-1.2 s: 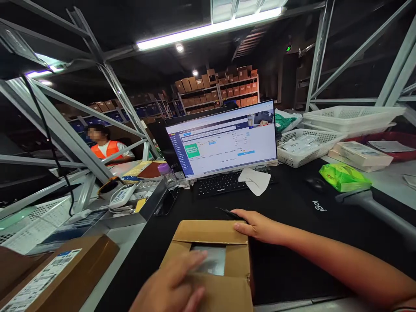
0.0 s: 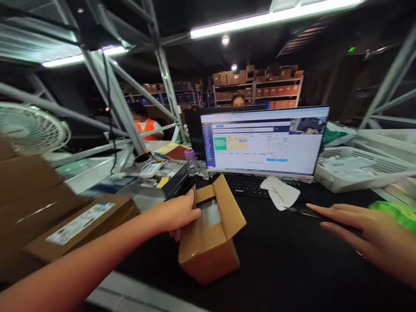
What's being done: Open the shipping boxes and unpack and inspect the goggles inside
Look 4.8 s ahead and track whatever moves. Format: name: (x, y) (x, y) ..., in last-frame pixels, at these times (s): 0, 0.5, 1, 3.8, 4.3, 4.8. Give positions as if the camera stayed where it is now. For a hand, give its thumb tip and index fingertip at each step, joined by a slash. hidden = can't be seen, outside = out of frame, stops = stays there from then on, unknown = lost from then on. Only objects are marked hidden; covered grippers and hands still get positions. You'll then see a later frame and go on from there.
small brown cardboard shipping box: (211, 232) (223, 231) (219, 232) (228, 248) (232, 247) (256, 250)
slim black box cutter: (306, 212) (229, 268) hidden hidden hidden hidden
left hand: (197, 211)/(192, 192) (210, 215)/(199, 198) (191, 210)/(185, 195) (213, 178)/(217, 187) (212, 195)/(219, 204) (204, 195)/(224, 188)
right hand: (322, 227)/(304, 210) (258, 276)/(235, 257) (294, 241)/(283, 227) outside/(253, 230) unknown

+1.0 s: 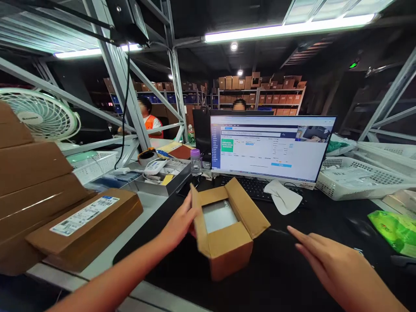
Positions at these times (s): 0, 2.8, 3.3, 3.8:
small brown cardboard shipping box: (226, 231) (236, 245) (239, 245) (263, 249)
left hand: (200, 207)/(193, 193) (224, 177)/(226, 186) (221, 194)/(226, 203) (217, 192)/(231, 188)
right hand: (301, 241)/(289, 228) (297, 310)/(260, 230) unknown

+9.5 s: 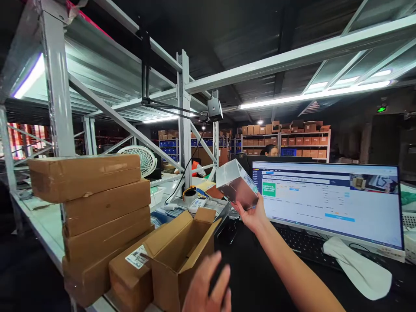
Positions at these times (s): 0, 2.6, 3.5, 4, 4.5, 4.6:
silver Wakening goggles box: (237, 184) (250, 200) (250, 185) (250, 178) (357, 266) (368, 280)
left hand: (225, 276)/(224, 249) (243, 192)/(241, 195) unknown
right hand: (257, 190)/(243, 195) (279, 171)/(279, 164) unknown

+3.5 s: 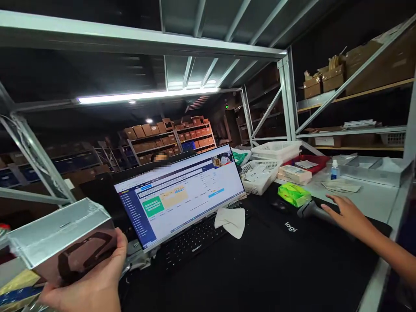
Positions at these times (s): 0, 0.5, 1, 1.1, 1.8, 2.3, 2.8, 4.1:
silver Wakening goggles box: (79, 252) (74, 240) (213, 262) (221, 266) (229, 252) (232, 283) (224, 290) (219, 290)
grey handheld barcode scanner: (317, 212) (315, 216) (312, 220) (319, 225) (338, 260) (326, 216) hidden (329, 215)

